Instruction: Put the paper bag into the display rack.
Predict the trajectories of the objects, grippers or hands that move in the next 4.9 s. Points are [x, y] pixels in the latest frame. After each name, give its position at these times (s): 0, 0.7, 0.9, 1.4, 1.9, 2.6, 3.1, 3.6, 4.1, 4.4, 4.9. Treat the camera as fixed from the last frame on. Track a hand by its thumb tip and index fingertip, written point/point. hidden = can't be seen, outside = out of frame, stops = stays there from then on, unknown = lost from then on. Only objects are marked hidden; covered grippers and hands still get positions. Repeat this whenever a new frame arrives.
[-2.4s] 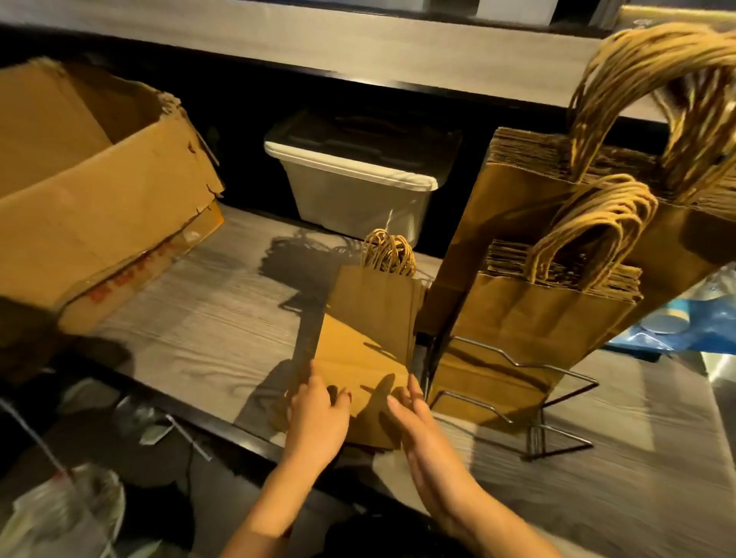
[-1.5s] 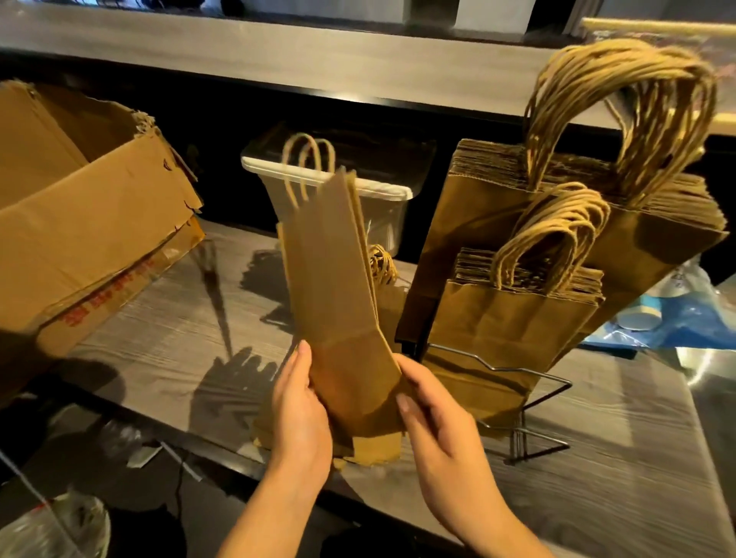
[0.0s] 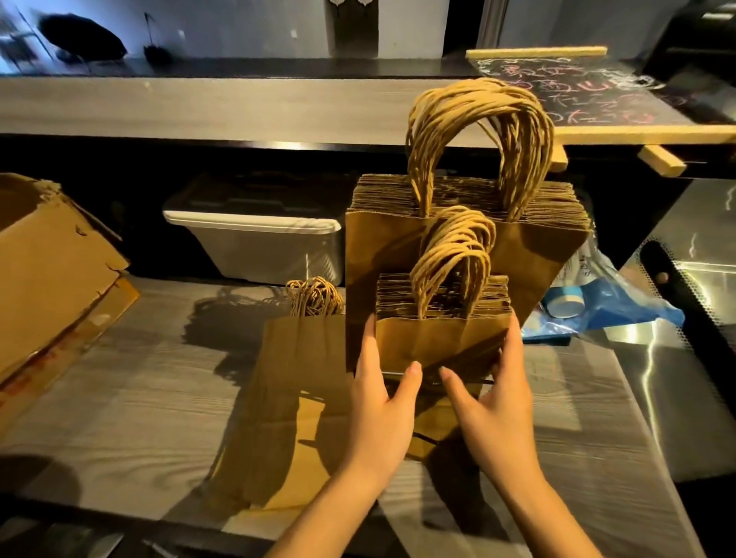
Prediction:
small brown paper bags: [299, 403] [299, 403] [299, 403] [292, 404] [303, 398] [208, 393] [245, 331] [396, 256] [443, 338] [438, 355] [434, 368]
left hand: [418, 356]/[378, 308] [324, 399]/[304, 362] [286, 422]/[271, 397] [278, 423]/[265, 404] [287, 410]/[290, 398] [153, 408]/[165, 405] [209, 372]/[207, 356] [330, 283]/[327, 252] [390, 327]/[384, 282] [385, 339]/[374, 298] [402, 338]/[378, 278]
right hand: [437, 370]/[501, 302] [340, 445]/[349, 362] [304, 467]/[305, 400] [281, 491]/[320, 414] [290, 490]/[321, 420] [290, 425]/[301, 361] [334, 356]/[324, 313] [464, 302]/[478, 273] [498, 351]/[513, 320] [470, 362]/[497, 331] [447, 351]/[508, 291]

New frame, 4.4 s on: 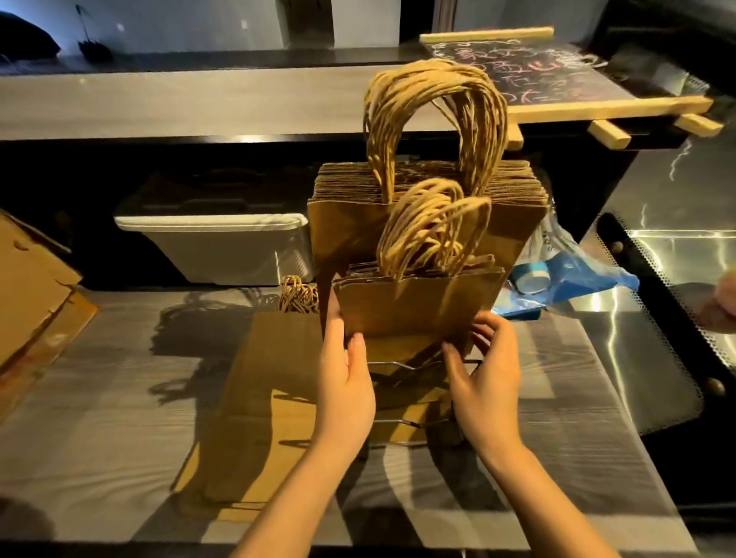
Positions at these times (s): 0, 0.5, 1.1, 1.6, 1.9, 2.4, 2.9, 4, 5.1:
small brown paper bags: [412, 339] [408, 352] [404, 363] [375, 396] [375, 396] [375, 396] [375, 396] [375, 396] hidden
small brown paper bags: [274, 403] [274, 403] [274, 403] [274, 403] [274, 403] [270, 408] [260, 408] [331, 257] [404, 307]
left hand: [360, 330]/[346, 290] [377, 327]/[347, 269] [390, 338]/[355, 283] [283, 399]/[278, 364] [249, 439]/[224, 415] [264, 440]/[228, 417] [254, 430]/[228, 423] [263, 280]/[279, 260] [344, 311]/[349, 287]
right hand: [446, 344]/[469, 311] [422, 336]/[476, 271] [420, 335]/[483, 276] [308, 421]/[313, 358] [269, 511]/[290, 431] [283, 500]/[299, 434] [289, 445]/[263, 449] [417, 297]/[404, 281] [472, 314]/[478, 284]

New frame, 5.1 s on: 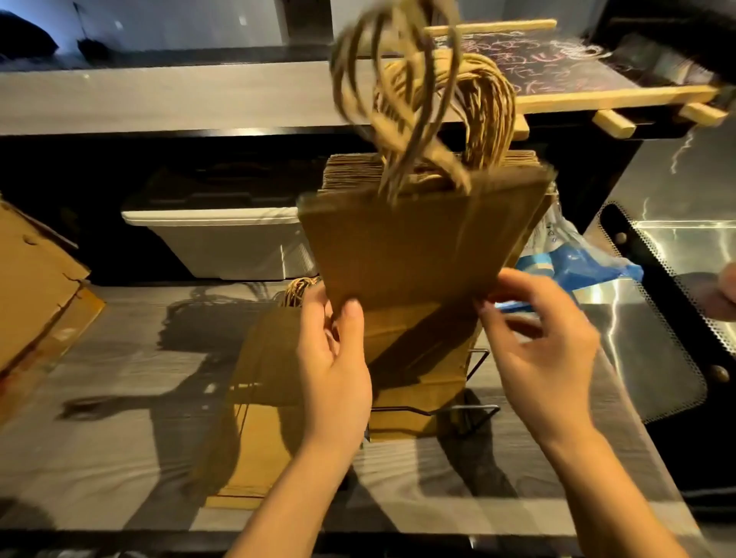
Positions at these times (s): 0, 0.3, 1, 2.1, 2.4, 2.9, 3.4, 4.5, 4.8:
small brown paper bags: [414, 293] [402, 346] [420, 349] [426, 366] [426, 366] [426, 366] [426, 366] hidden hidden
small brown paper bags: [270, 391] [270, 391] [270, 391] [270, 391] [276, 404] [267, 405] [216, 360] [419, 360] [418, 355]
left hand: [355, 298]/[360, 273] [373, 340]/[353, 313] [413, 342]/[366, 253] [252, 422]/[234, 402] [260, 427]/[243, 405] [230, 429]/[215, 420] [176, 401]/[174, 378] [378, 328]/[353, 278] [377, 315]/[356, 273]
right hand: [480, 300]/[486, 270] [458, 362]/[463, 338] [432, 336]/[474, 278] [285, 475]/[301, 400] [297, 473]/[314, 413] [286, 473]/[291, 404] [326, 423]/[301, 394] [435, 343]/[481, 292] [437, 321]/[480, 278]

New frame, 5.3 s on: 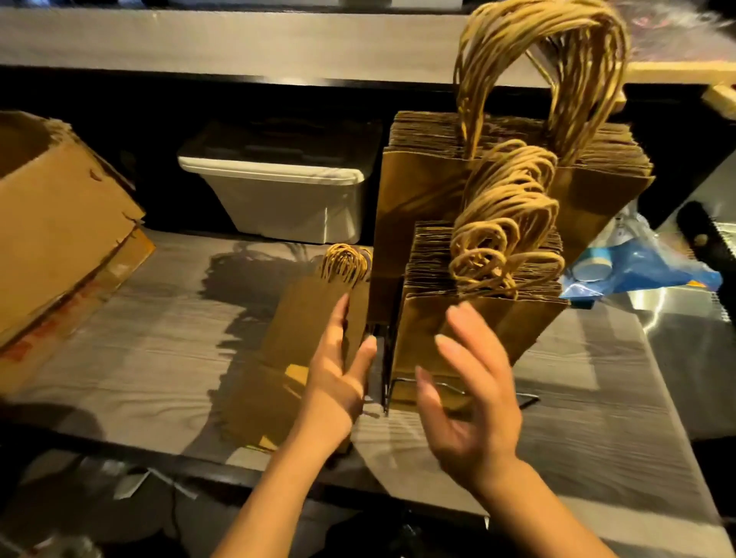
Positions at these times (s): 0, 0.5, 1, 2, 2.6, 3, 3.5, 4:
small brown paper bags: [301, 357] [305, 363] [301, 376] [361, 212] [466, 327] [459, 359] [471, 354] [471, 354]
left hand: [375, 336]/[348, 291] [278, 388]/[250, 364] [275, 388]/[245, 371] [306, 305]/[295, 284] [437, 316]/[394, 265] [417, 314]/[394, 256] [289, 385]/[265, 369] [287, 396]/[274, 372]
right hand: [419, 365]/[430, 325] [321, 425]/[346, 371] [315, 421]/[350, 368] [403, 387]/[494, 275] [470, 367]/[543, 303] [446, 375]/[509, 294] [312, 439]/[333, 380] [312, 442]/[347, 393]

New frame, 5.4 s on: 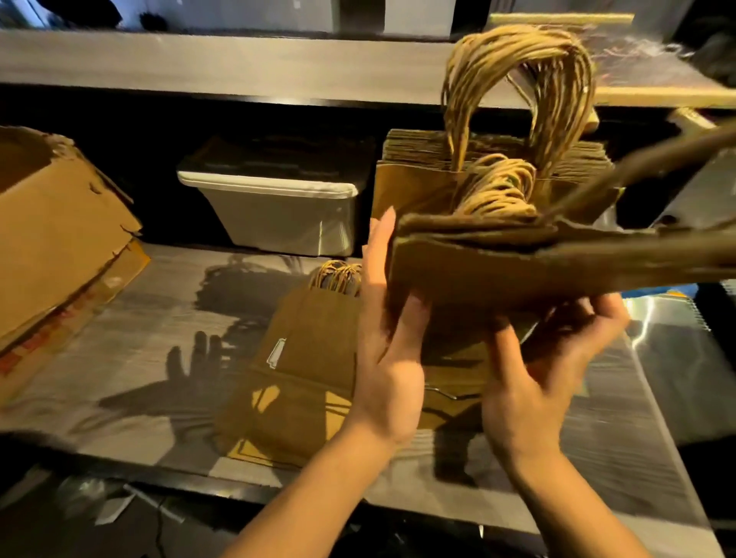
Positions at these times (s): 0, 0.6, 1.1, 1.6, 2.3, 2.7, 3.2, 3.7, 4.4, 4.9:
small brown paper bags: [477, 288] [458, 358] [456, 363] [456, 363] [456, 363] [456, 363] hidden hidden hidden hidden
small brown paper bag: [305, 368] [305, 368] [305, 368] [307, 362] [277, 394] [251, 348] [422, 257] [591, 274] [570, 329] [566, 338]
small brown paper bag: hidden hidden hidden hidden hidden hidden [237, 195] [426, 205] [448, 276] [596, 374]
left hand: [425, 283]/[393, 219] [422, 371]/[399, 316] [280, 368]/[264, 324] [273, 403]/[260, 374] [235, 398]/[243, 399] [213, 388]/[218, 376] [314, 332]/[327, 317] [422, 302]/[425, 275] [419, 311]/[417, 294] [427, 353]/[388, 296]
right hand: [497, 316]/[565, 272] [482, 345]/[558, 298] [326, 407]/[324, 357] [321, 420]/[344, 377] [315, 410]/[325, 377] [336, 393]/[325, 367] [473, 354]/[506, 302] [605, 336]/[590, 332] [611, 383]/[596, 387] [593, 388]/[575, 394]

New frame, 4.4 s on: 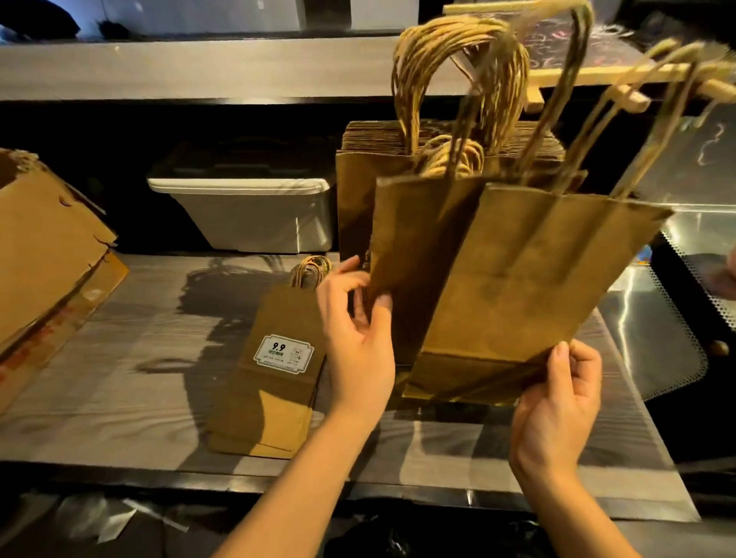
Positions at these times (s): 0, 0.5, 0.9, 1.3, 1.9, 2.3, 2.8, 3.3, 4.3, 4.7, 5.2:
small brown paper bag: [523, 293] [523, 303] [503, 306] [449, 283] [399, 328] [378, 334] [303, 348] [254, 357] [271, 363] [351, 326] [435, 289]
small brown paper bag: [416, 259] [557, 336] [557, 336] [557, 336] [505, 342] [509, 337] [429, 327] [426, 339] [412, 357] hidden hidden
left hand: [387, 292]/[381, 273] [399, 331]/[357, 280] [424, 308]/[414, 253] [414, 297]/[404, 268] [344, 323]/[352, 328] [325, 323]/[333, 332] [264, 349]/[274, 367] [224, 371]/[232, 409] [243, 376]/[251, 392] [320, 338]/[317, 344] [403, 281]/[365, 229]
right hand: [568, 342]/[554, 346] [555, 349]/[538, 356] [536, 337]/[520, 343] [504, 327]/[490, 330] [566, 313]/[623, 314] [585, 282]/[607, 266] [425, 276]/[438, 253] [435, 281]/[434, 266] [415, 319]/[402, 292] [411, 357]/[440, 276] [463, 298]/[535, 252]

